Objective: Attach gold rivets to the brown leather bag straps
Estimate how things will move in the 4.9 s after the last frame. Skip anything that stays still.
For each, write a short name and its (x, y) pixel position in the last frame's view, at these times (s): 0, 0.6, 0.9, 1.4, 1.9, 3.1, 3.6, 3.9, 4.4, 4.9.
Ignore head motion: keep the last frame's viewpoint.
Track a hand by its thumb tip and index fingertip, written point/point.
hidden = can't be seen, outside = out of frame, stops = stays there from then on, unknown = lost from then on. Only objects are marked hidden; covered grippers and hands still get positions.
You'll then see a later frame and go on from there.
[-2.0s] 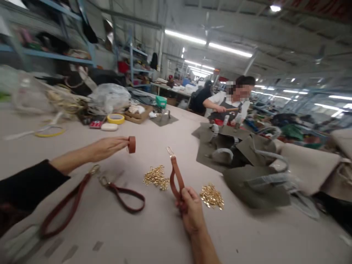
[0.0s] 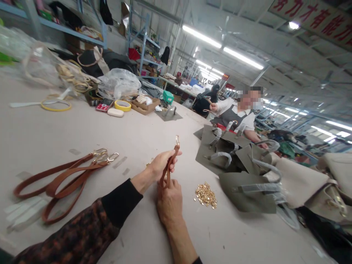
brown leather strap with gold clasp: (169, 165) (174, 170) (179, 179) (185, 177) (182, 179) (170, 184) (174, 190) stops
left hand: (176, 153)/(181, 156) (183, 170)/(186, 168) (188, 180)/(191, 179) (189, 183)/(191, 184) (187, 185)/(190, 187) (190, 176)/(187, 178) (191, 189)/(191, 186) (189, 191)/(187, 191) (188, 188)/(185, 189) (191, 188)/(189, 189)
right hand: (163, 189)/(158, 180) (182, 177)/(180, 178) (191, 179)/(188, 176) (188, 180)/(186, 179) (186, 183)/(183, 182) (209, 187)/(212, 184) (206, 204)/(205, 196) (206, 206)/(203, 198) (204, 202)/(202, 196) (199, 201)/(192, 193)

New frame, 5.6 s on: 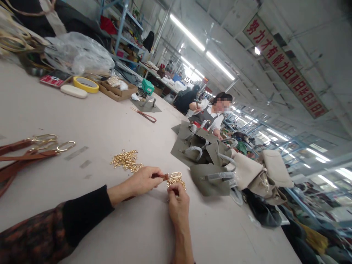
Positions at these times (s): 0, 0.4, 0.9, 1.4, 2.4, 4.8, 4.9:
brown leather strap with gold clasp: (150, 183) (157, 182) (159, 184) (161, 184) (159, 185) hidden hidden
brown leather strap with gold clasp: (25, 158) (25, 158) (25, 158) hidden hidden hidden outside
left hand: (164, 180)/(160, 184) (163, 184)/(163, 187) (163, 186)/(167, 189) (168, 188)/(166, 192) (173, 191)/(176, 190) unknown
right hand: (171, 191)/(169, 193) (169, 187)/(169, 190) (169, 188)/(169, 189) (170, 186)/(179, 181) (172, 189)/(170, 181) (138, 184)/(139, 175) (144, 183)/(142, 178)

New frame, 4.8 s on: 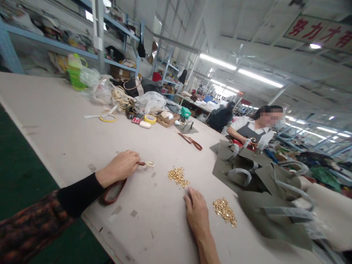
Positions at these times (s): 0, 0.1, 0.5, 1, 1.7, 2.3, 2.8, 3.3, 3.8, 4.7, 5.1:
brown leather strap with gold clasp: hidden (124, 179) (192, 186) (207, 189) (202, 192) (203, 194) (197, 201) (194, 194) (194, 204) (192, 203) (194, 205)
right hand: (189, 197)/(188, 189) (194, 196)/(191, 192) (206, 195)/(202, 192) (216, 197)/(213, 194) (206, 198)/(205, 197) (206, 199)/(209, 202) (208, 196)/(212, 197) (225, 215)/(223, 205) (223, 215)/(217, 205) (210, 200)/(211, 202) (209, 200)/(208, 203)

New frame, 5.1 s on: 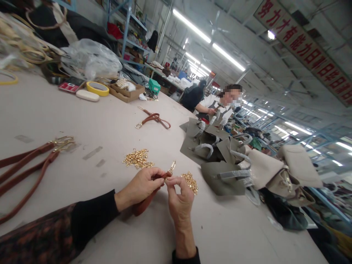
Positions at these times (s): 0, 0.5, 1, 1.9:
brown leather strap with gold clasp: (151, 192) (152, 193) (153, 193) (158, 184)
right hand: (171, 181)/(169, 185) (170, 180)/(170, 183) (168, 181)/(173, 176) (162, 180)/(156, 173)

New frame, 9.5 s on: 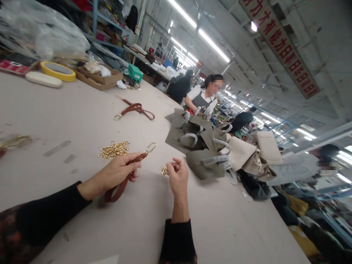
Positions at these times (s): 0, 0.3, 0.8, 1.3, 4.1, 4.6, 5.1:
brown leather strap with gold clasp: (125, 176) (122, 177) (125, 181) (137, 167) outside hidden hidden
brown leather strap with gold clasp: outside outside outside outside hidden hidden (0, 180)
left hand: (144, 165)/(146, 159) (139, 159)/(140, 164) (145, 167)/(144, 169) (145, 166)/(145, 169) unknown
right hand: (168, 164)/(171, 162) (168, 176)/(166, 169) (167, 175)/(162, 171) (151, 171)/(152, 170) outside outside (165, 210)/(162, 201)

